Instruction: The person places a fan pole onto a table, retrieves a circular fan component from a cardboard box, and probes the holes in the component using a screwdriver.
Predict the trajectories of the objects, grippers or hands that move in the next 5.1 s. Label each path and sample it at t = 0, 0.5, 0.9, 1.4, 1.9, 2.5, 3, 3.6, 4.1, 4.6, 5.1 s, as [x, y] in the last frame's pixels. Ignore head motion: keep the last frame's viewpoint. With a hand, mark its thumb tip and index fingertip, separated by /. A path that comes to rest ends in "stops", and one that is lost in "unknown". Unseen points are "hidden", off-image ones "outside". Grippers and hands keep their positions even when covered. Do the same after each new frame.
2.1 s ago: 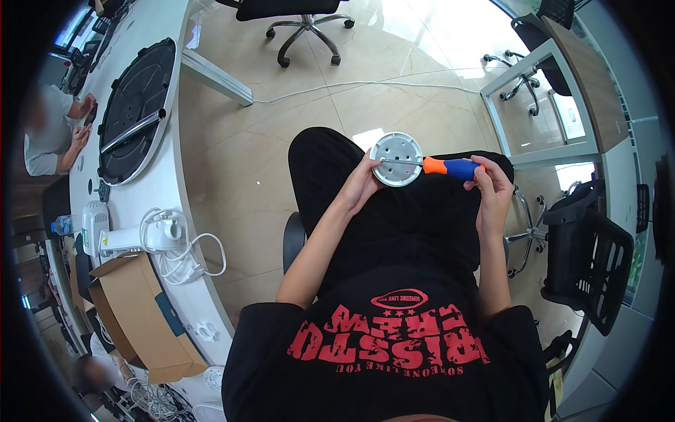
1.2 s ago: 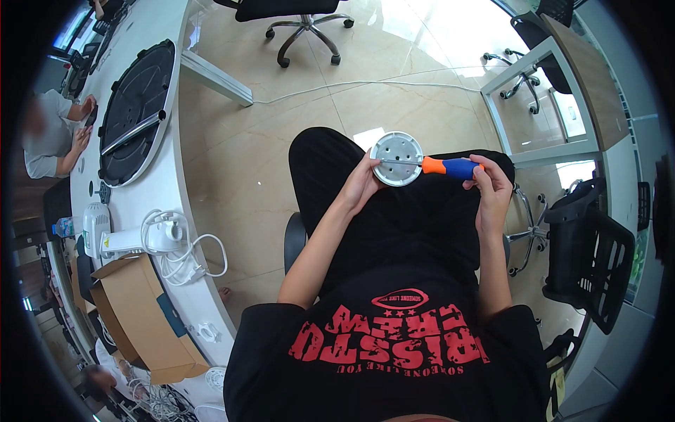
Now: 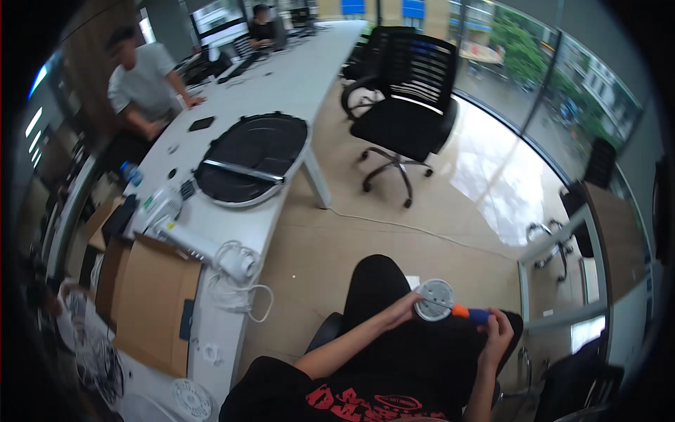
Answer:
blue and orange screwdriver: [464, 312] [463, 312] [462, 312] [462, 310] [462, 311] [465, 314] [477, 314] [475, 306] [464, 289] [467, 298] [459, 308]
right hand: [491, 315]/[490, 309] [490, 316]/[488, 310] [491, 316]/[488, 310] [489, 313]/[488, 307] [489, 315]/[488, 308] [493, 318]/[492, 312] [514, 312]/[502, 301] [518, 309]/[505, 296] [474, 299]/[488, 283] [477, 306]/[491, 289] [461, 319]/[472, 302]

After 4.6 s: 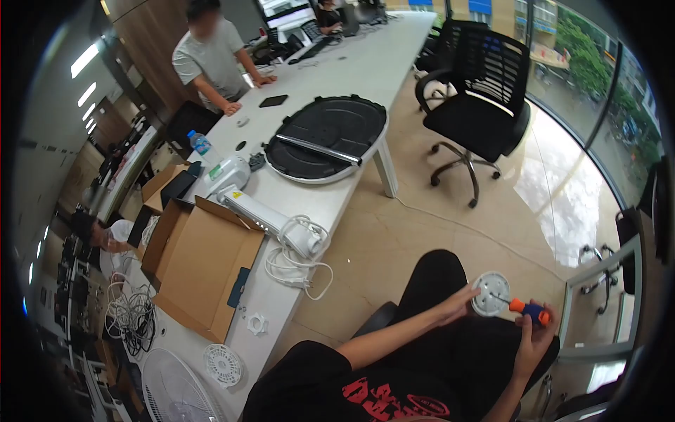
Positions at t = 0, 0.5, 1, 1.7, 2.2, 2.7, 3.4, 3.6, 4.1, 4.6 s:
blue and orange screwdriver: [521, 307] [513, 315] [508, 308] [508, 307] [510, 306] [515, 308] [510, 313] [508, 305] [513, 301] [502, 303]
left hand: [480, 286]/[487, 278] [479, 287]/[490, 281] [482, 286]/[491, 281] [481, 287]/[491, 281] [480, 291]/[490, 282] [481, 292]/[490, 283] [480, 289]/[491, 288] [477, 291]/[487, 285] [478, 291]/[487, 284] [477, 290]/[484, 291]
right hand: [528, 317]/[545, 302] [512, 327]/[527, 312] [507, 321]/[521, 303] [508, 320]/[521, 303] [509, 319]/[521, 302] [510, 323]/[524, 305] [501, 320]/[514, 302] [496, 312]/[512, 293] [494, 311]/[508, 295] [485, 309]/[493, 296]

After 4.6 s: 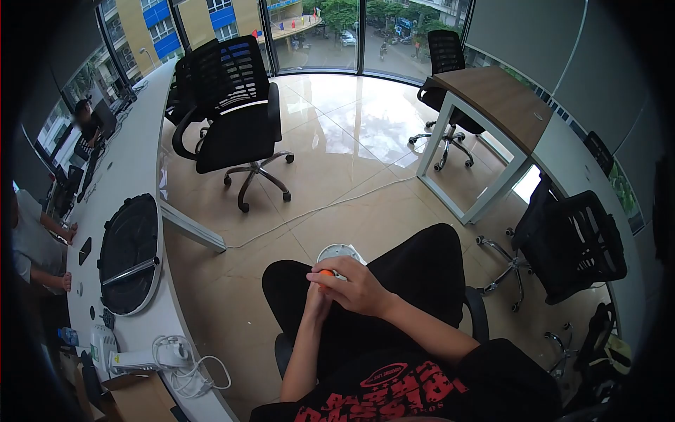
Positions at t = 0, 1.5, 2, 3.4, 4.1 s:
blue and orange screwdriver: [327, 273] [326, 259] [327, 258] [321, 274] [315, 275]
right hand: [321, 289]/[310, 279] [322, 274]/[318, 257] [325, 274]/[320, 258] [334, 271]/[324, 258] [324, 273]/[318, 264]

